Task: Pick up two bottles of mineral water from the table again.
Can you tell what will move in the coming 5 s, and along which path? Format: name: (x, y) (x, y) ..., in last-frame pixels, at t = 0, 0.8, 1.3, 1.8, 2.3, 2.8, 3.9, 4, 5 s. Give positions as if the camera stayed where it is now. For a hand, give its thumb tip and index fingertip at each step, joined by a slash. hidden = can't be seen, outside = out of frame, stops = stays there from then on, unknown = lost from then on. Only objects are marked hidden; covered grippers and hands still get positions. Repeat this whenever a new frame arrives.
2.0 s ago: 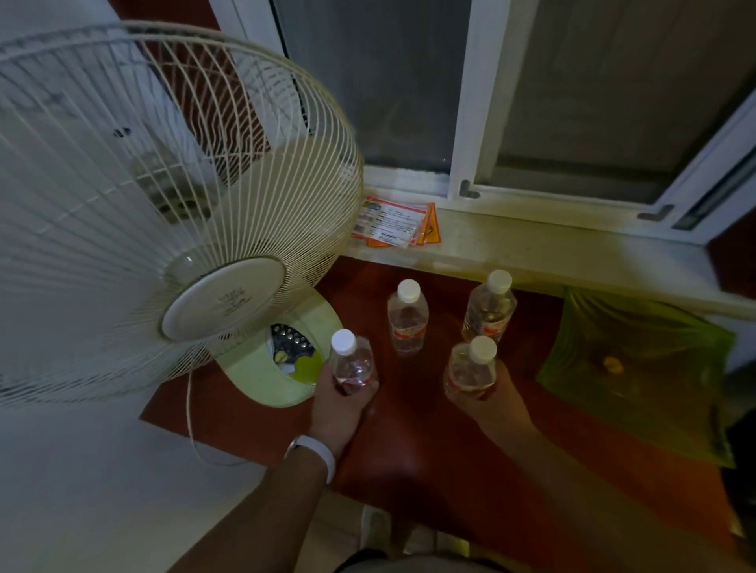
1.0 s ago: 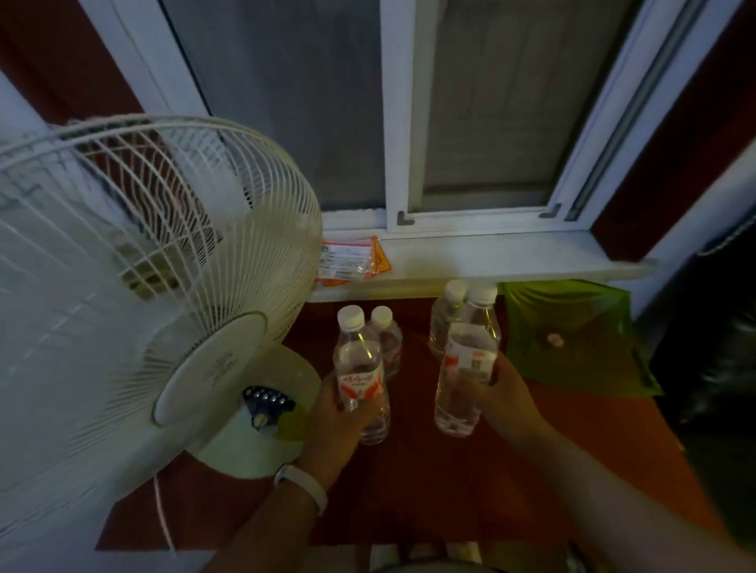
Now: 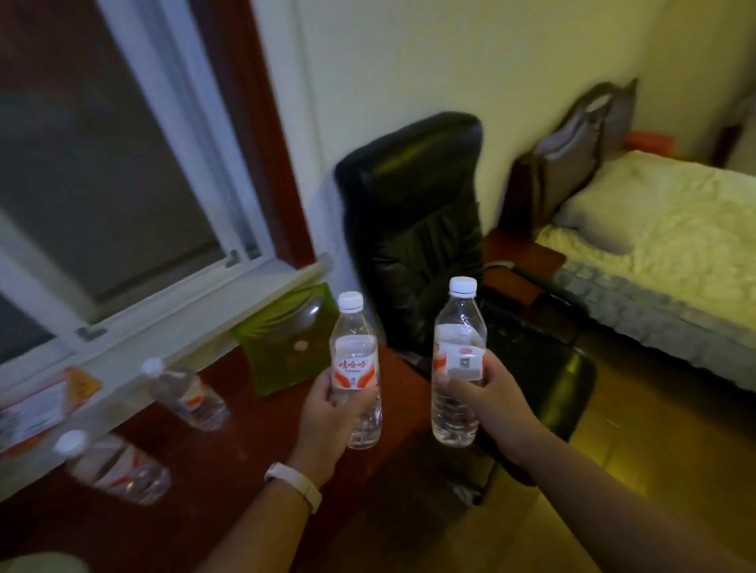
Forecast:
clear water bottle with white cap and red label: (356, 371) outside outside outside outside outside outside outside outside
clear water bottle with white cap and red label: (458, 363) outside outside outside outside outside outside outside hidden
left hand: (374, 394)/(358, 367) outside outside outside outside outside outside outside outside
right hand: (438, 378)/(452, 351) outside outside outside outside outside outside outside unknown

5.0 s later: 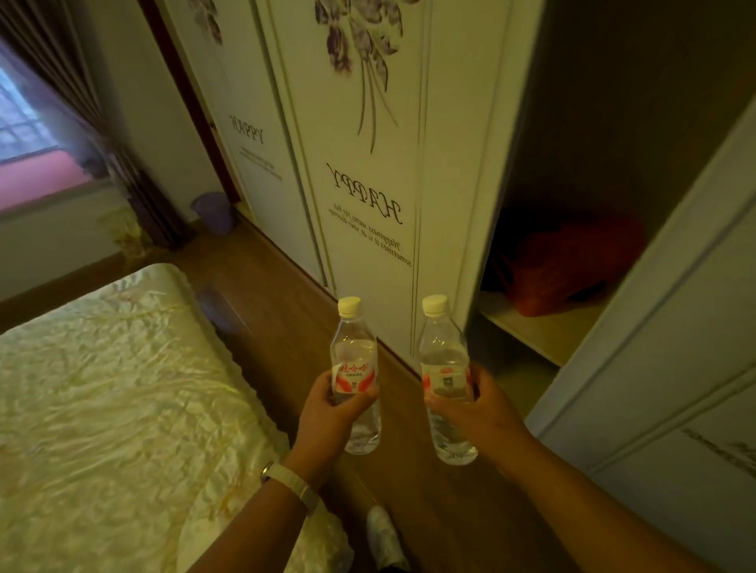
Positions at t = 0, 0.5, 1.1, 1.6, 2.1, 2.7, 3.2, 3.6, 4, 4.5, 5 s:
clear water bottle with white cap and red label: (356, 377) (291, 265) (227, 206) (188, 185) (135, 166) (105, 149) (86, 114) (70, 121) (37, 118) outside outside
clear water bottle with white cap and red label: (446, 380) (359, 252) (284, 188) (245, 159) (179, 139) (151, 131) (131, 105) (113, 109) (74, 107) (24, 112) outside
left hand: (376, 393)/(358, 371) (306, 271)/(290, 267) (245, 206)/(227, 210) (205, 188)/(189, 186) (149, 167)/(136, 168) (118, 150)/(106, 151) (100, 118)/(88, 116) (83, 123)/(71, 122) (47, 119)/(38, 121) (0, 128)/outside outside
right hand: (424, 395)/(446, 369) (346, 263)/(356, 247) (279, 199)/(282, 193) (237, 166)/(240, 157) (174, 147)/(176, 138) (143, 136)/(149, 129) (126, 111)/(129, 102) (110, 116)/(111, 106) (70, 112)/(73, 107) (19, 115)/(22, 115) outside

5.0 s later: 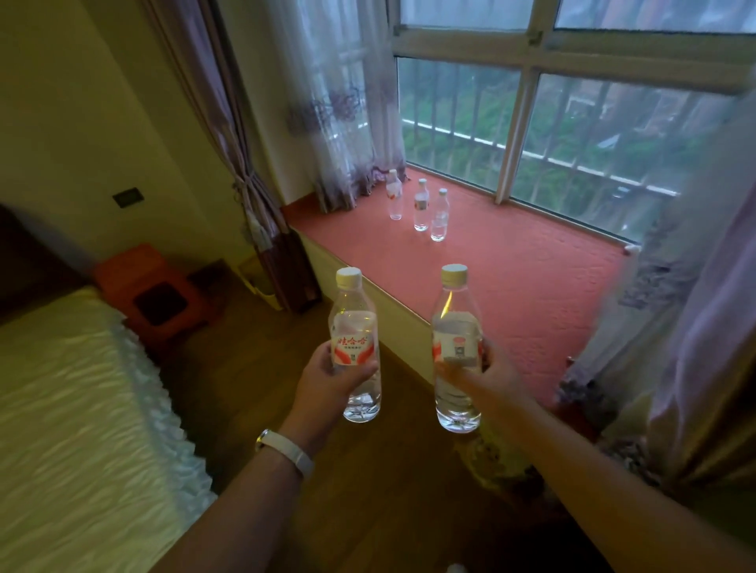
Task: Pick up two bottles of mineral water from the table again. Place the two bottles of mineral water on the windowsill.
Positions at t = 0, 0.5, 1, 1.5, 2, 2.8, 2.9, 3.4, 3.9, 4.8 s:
clear water bottle with white cap and red label: (356, 346) (335, 267) (294, 202) (310, 179) (338, 158) (367, 179) (371, 183) (381, 197) (378, 206) (379, 206)
clear water bottle with white cap and red label: (457, 348) (407, 276) (359, 206) (359, 191) (378, 162) (396, 187) (398, 190) (402, 204) stops
left hand: (375, 366)/(360, 345) (352, 278)/(341, 271) (306, 212)/(301, 208) (318, 187)/(314, 186) (345, 168)/(341, 163) (369, 189)/(369, 186) (372, 194)/(372, 188) (383, 208)/(381, 197) (381, 215)/(378, 210) (362, 168)/(370, 164)
right hand: (436, 368)/(449, 343) (393, 288)/(406, 273) (347, 218)/(359, 209) (350, 202)/(359, 195) (369, 172)/(378, 168) (386, 197)/(399, 194) (388, 201)/(401, 199) (393, 213)/(406, 209) (389, 216)/(405, 211) (389, 175)/(403, 179)

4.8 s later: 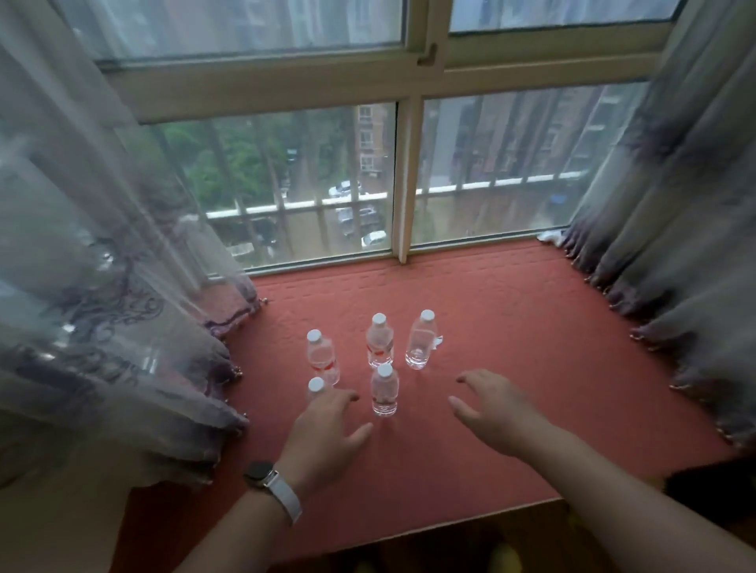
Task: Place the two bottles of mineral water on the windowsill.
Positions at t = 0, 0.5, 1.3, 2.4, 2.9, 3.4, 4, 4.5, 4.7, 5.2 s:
left hand: (371, 422)/(360, 394) (523, 476)/(506, 429) outside outside unknown
right hand: (449, 396)/(454, 376) (629, 494)/(625, 451) outside unknown

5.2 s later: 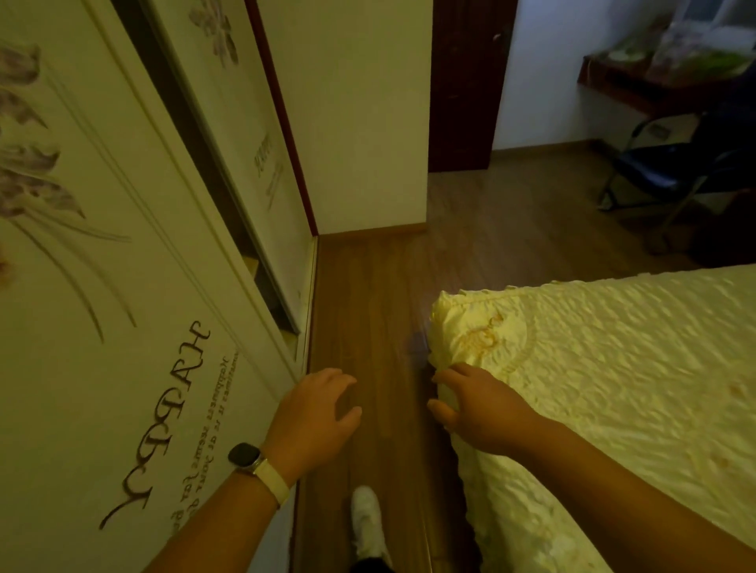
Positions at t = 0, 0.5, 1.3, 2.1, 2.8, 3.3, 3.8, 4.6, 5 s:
left hand: (360, 403)/(353, 372) (318, 255)/(317, 241) (359, 178)/(358, 173) (390, 123)/(392, 121) (432, 101)/(434, 100) (483, 80)/(486, 78) (511, 75)/(515, 74) (544, 56)/(547, 56) (565, 45)/(565, 45)
right hand: (427, 399)/(433, 378) (363, 257)/(369, 243) (390, 174)/(393, 171) (414, 124)/(420, 122) (455, 102)/(460, 105) (503, 86)/(507, 87) (530, 79)/(535, 81) (563, 56)/(568, 60) (586, 46)/(591, 46)

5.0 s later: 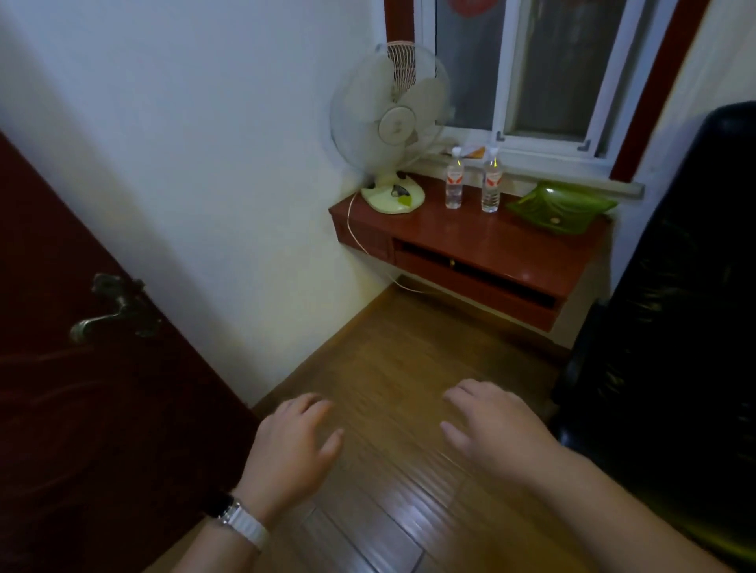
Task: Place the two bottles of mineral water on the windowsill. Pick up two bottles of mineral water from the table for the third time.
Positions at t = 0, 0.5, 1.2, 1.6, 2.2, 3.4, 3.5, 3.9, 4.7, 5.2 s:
clear water bottle with white cap and red label: (455, 178) (455, 178) (455, 178) (455, 178) (455, 178) (459, 173) (459, 166) (456, 165) (487, 164) (539, 218)
clear water bottle with white cap and red label: (491, 181) (491, 181) (491, 181) (491, 181) (491, 181) (493, 178) (492, 180) (486, 181) (509, 197) (542, 274)
left hand: (343, 428)/(336, 400) (337, 320)/(334, 310) (370, 215)/(375, 209) (409, 192)/(412, 189) (437, 186)/(436, 186) (462, 183)/(462, 177) (462, 178)/(463, 169) (457, 175)/(460, 169) (480, 178)/(492, 172) (529, 233)/(548, 230)
right hand: (435, 423)/(434, 389) (398, 317)/(401, 302) (410, 215)/(419, 211) (442, 192)/(446, 195) (474, 181)/(477, 183) (480, 176)/(494, 178) (479, 179)/(492, 180) (477, 182)/(482, 180) (502, 189)/(516, 192) (533, 262)/(555, 271)

